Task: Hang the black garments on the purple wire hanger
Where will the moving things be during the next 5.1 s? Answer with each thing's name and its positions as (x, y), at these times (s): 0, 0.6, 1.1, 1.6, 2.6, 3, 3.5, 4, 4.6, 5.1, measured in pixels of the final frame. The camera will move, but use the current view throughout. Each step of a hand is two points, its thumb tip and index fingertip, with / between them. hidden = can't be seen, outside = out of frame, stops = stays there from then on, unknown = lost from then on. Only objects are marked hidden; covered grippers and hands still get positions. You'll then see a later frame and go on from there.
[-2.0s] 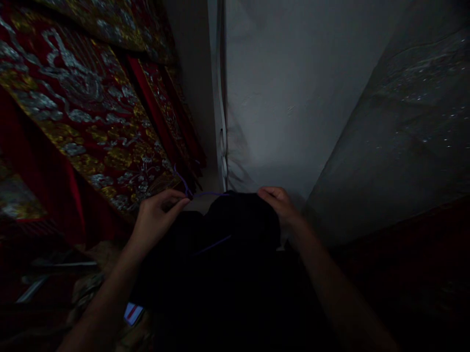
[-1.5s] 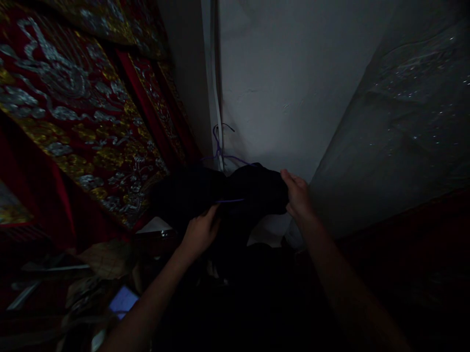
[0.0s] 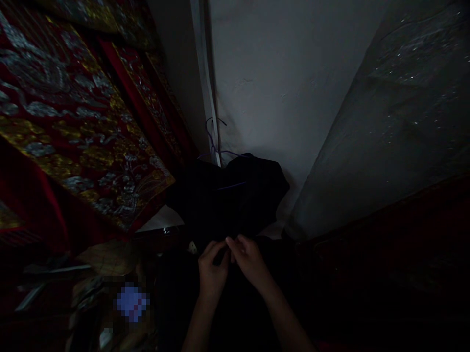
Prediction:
black garment: (226, 203) (228, 204) (228, 212) (224, 206) (231, 215) (231, 263) (233, 237) (217, 233) (216, 226) (209, 229)
left hand: (227, 250)/(232, 245) (228, 249)/(232, 252) (221, 218)/(220, 207) (215, 177)/(216, 178) unknown
right hand: (227, 238)/(233, 252) (229, 220)/(229, 230) (224, 178)/(223, 187) (226, 187)/(227, 194) (237, 227)/(237, 236) (231, 241)/(222, 232) (241, 192)/(233, 179) (241, 189)/(243, 194) (241, 190)/(243, 195) (237, 191)/(239, 196)

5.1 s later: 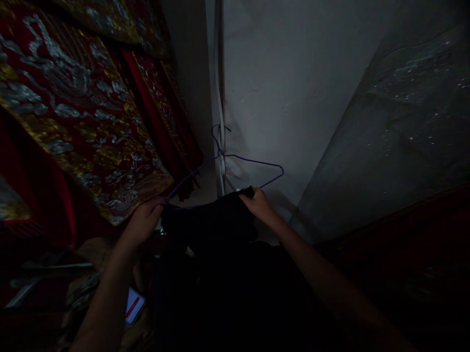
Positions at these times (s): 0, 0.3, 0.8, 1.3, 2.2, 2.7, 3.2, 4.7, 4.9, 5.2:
black garment: (211, 230) (213, 231) (208, 236) (206, 238) (225, 216) (238, 218) (230, 219) (238, 214) (234, 195) (223, 217)
purple wire hanger: (222, 171) (222, 171) (222, 171) (222, 171) (228, 164) (228, 173) (218, 173) (253, 167) (240, 145) (214, 187)
left hand: (164, 204)/(172, 204) (161, 213)/(168, 208) (157, 217)/(162, 212) (155, 226)/(160, 215) (180, 175)/(184, 173) (188, 180)/(193, 179) (185, 181)/(184, 185) unknown
right hand: (240, 194)/(242, 199) (241, 192)/(242, 197) (241, 191)/(242, 196) (241, 192)/(244, 198) (277, 181)/(282, 159) (278, 182)/(281, 189) (282, 173)/(264, 179) (317, 176)/(310, 178) (306, 163)/(299, 164) (282, 182)/(278, 183)

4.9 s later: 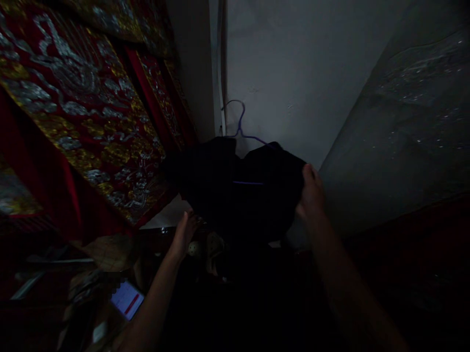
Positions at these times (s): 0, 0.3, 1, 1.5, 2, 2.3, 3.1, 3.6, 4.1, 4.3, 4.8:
black garment: (235, 196) (223, 217) (232, 206) (219, 204) (218, 205) (213, 208) (221, 204) (228, 210) (212, 199) (221, 205) (236, 260)
purple wire hanger: (241, 146) (214, 187) (234, 162) (225, 164) stops
left hand: (185, 210)/(198, 208) (199, 224)/(194, 219) (202, 228)/(198, 224) (217, 236)/(218, 239) unknown
right hand: (308, 165)/(301, 165) (283, 183)/(279, 185) (299, 187)/(292, 186) (224, 233)/(227, 249) (228, 233)/(231, 241) (230, 237)/(235, 252) (240, 170)/(239, 182) (232, 180)/(230, 192) (223, 215)/(224, 227) (231, 224)/(233, 238) (228, 245)/(225, 227)

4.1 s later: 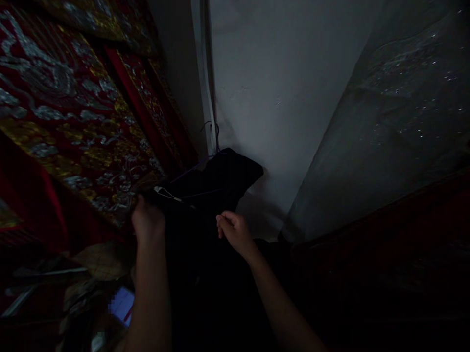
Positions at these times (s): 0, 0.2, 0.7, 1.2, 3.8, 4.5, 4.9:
black garment: (206, 200) (215, 206) (231, 260) (231, 239) (235, 206) (239, 213) (227, 222)
left hand: (145, 194)/(149, 199) (167, 222)/(169, 223) (225, 227)/(229, 227) (215, 243)/(217, 242) (187, 175)/(190, 173) (191, 173)/(196, 167) (180, 176)/(184, 169)
right hand: (217, 216)/(219, 228) (225, 224)/(228, 238) (223, 245)/(220, 227) (239, 195)/(231, 179) (271, 172)/(266, 175) unknown

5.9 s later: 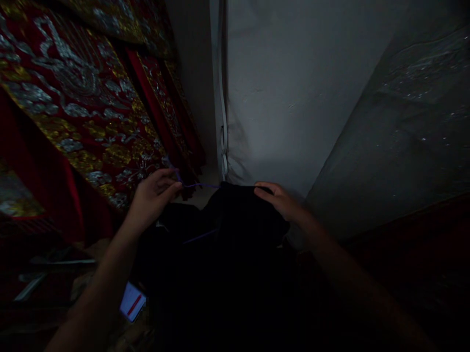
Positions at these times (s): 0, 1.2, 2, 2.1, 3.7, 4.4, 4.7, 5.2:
black garment: (224, 230) (227, 207) (227, 207) (227, 207) (229, 211) (224, 208) (237, 216) (235, 262)
purple wire hanger: (195, 193) (226, 165) stops
left hand: (184, 187)/(182, 176) (229, 230)/(227, 231) (230, 252)/(224, 240) (229, 252)/(227, 245) (226, 183)/(230, 180) (172, 214)/(180, 219) (209, 229)/(208, 231) (228, 225)/(233, 221)
right hand: (251, 194)/(249, 197) (288, 179)/(284, 176) (228, 247)/(233, 256) (227, 247)/(232, 257) (231, 179)/(229, 191) (235, 230)/(234, 242) (240, 230)/(239, 237) (236, 234)/(232, 238)

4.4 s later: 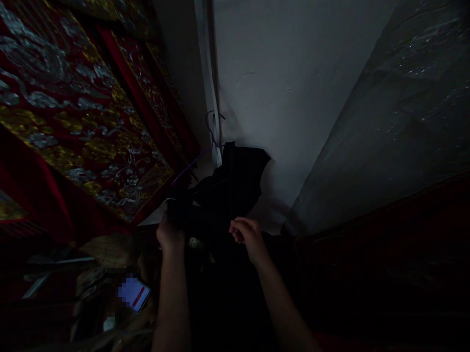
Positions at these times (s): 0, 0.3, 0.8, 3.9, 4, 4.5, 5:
black garment: (220, 200) (234, 207) (232, 252) (230, 203) (233, 202) (228, 196) (225, 254)
purple wire hanger: (210, 156) (210, 156) (210, 156) (219, 152) (219, 151) (208, 143) (181, 207)
left hand: (167, 209)/(176, 213) (206, 222)/(205, 224) (224, 217)/(230, 212) (153, 182)/(154, 180) (156, 185)/(156, 183) (141, 197)/(142, 194) (171, 201)/(177, 201)
right hand: (232, 221)/(231, 233) (237, 221)/(236, 227) (233, 225)/(228, 229) (265, 143)/(253, 155) (284, 141)/(259, 160) (284, 123)/(271, 138) (283, 252)/(239, 244)

